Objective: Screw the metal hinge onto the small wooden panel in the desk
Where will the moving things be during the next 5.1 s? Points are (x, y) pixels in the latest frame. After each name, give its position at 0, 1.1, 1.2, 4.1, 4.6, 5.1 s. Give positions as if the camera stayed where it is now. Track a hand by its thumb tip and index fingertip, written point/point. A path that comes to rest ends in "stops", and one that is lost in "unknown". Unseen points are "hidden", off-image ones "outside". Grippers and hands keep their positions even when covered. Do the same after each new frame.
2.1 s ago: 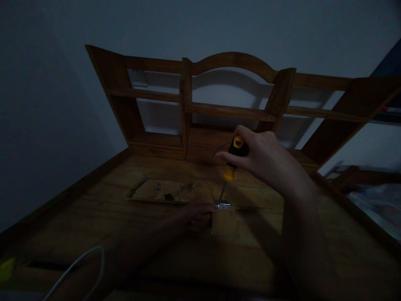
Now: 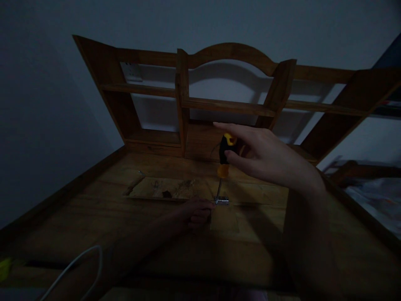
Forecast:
yellow and black screwdriver: (223, 167) (220, 166) (220, 166) (228, 176) (227, 175) (224, 177)
right hand: (225, 152)/(212, 126) (218, 147)/(210, 135) (216, 150)/(211, 138) (232, 163)/(222, 140) (234, 160)/(217, 130) (226, 158)/(216, 135)

